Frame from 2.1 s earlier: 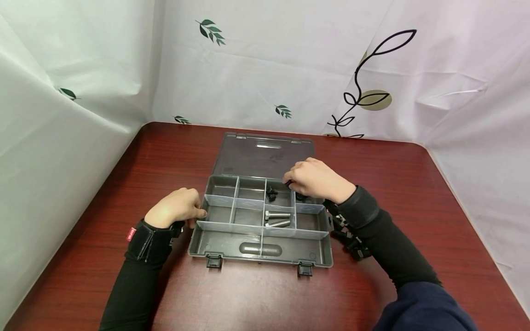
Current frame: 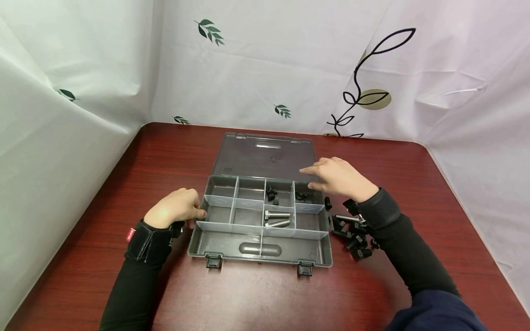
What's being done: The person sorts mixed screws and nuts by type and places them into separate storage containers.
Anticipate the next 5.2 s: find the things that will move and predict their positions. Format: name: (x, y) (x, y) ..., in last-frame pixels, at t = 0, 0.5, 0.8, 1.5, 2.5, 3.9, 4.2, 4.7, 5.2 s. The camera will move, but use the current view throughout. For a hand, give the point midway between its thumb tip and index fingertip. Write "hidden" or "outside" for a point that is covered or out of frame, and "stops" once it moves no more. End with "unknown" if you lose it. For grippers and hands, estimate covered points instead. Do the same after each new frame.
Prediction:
short black screw: (328, 203) (328, 203) (328, 203) (328, 203) (328, 201) (332, 198) (337, 196) (338, 192) (333, 187)
right hand: (307, 181) (318, 181) (326, 182) (332, 186) (330, 198) (334, 202) (339, 198) (340, 194) (336, 190)

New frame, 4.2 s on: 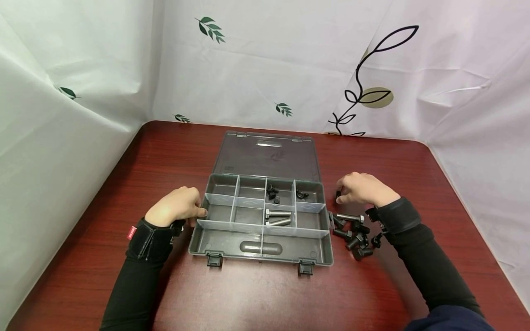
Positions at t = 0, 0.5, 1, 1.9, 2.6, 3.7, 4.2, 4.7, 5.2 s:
short black screw: (338, 195) (339, 191) (334, 186) (320, 182) (306, 182) (287, 184) (283, 200) stops
right hand: (340, 197) (341, 194) (337, 189) (322, 185) (308, 186) (287, 189) (283, 181) (287, 181) (300, 184)

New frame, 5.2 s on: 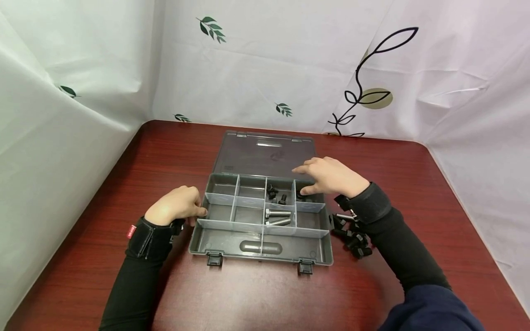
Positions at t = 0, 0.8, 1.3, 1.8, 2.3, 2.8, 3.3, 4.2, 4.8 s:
right hand: (300, 183) (318, 184) (335, 186) (345, 192) (349, 200) (350, 214) stops

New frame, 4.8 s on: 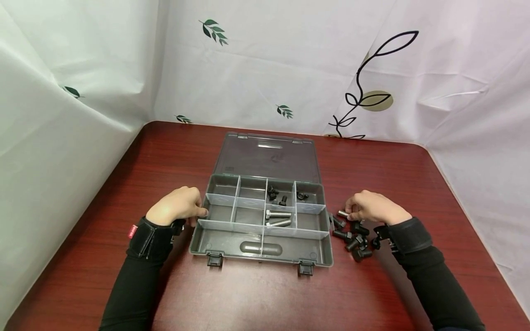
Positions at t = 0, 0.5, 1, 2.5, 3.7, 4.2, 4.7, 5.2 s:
long silver hex bolt: (350, 215) (354, 205) (353, 194) (308, 186) (281, 199) (280, 204) (279, 221) (279, 221)
right hand: (351, 219) (355, 208) (353, 196) (308, 188) (287, 200) (286, 201) (280, 204) (285, 197)

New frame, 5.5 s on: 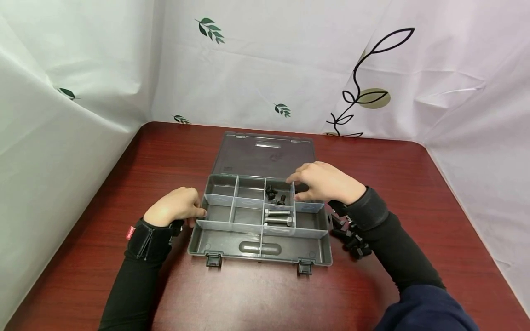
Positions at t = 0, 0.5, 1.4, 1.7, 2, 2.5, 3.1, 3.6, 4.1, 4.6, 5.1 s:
black bolt: (337, 222) (337, 222) (337, 222) (337, 222) (337, 222) (338, 221) (337, 220) (337, 220) (338, 218) (347, 206) (345, 198)
right hand: (293, 193) (311, 190) (335, 195) (339, 200) (340, 204) (338, 219) (337, 220) (338, 220) (340, 219) (348, 208) (347, 199)

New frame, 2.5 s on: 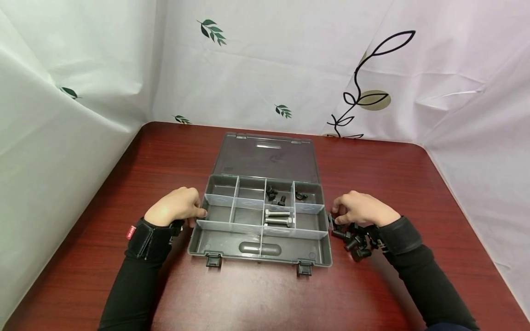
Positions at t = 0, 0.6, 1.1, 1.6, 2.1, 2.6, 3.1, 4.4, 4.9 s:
black bolt: (338, 222) (337, 222) (337, 221) (338, 219) (347, 208) (345, 199) (331, 192) (304, 188) (294, 186)
right hand: (338, 220) (337, 221) (338, 221) (340, 220) (348, 210) (347, 200) (333, 193) (310, 189) (294, 188)

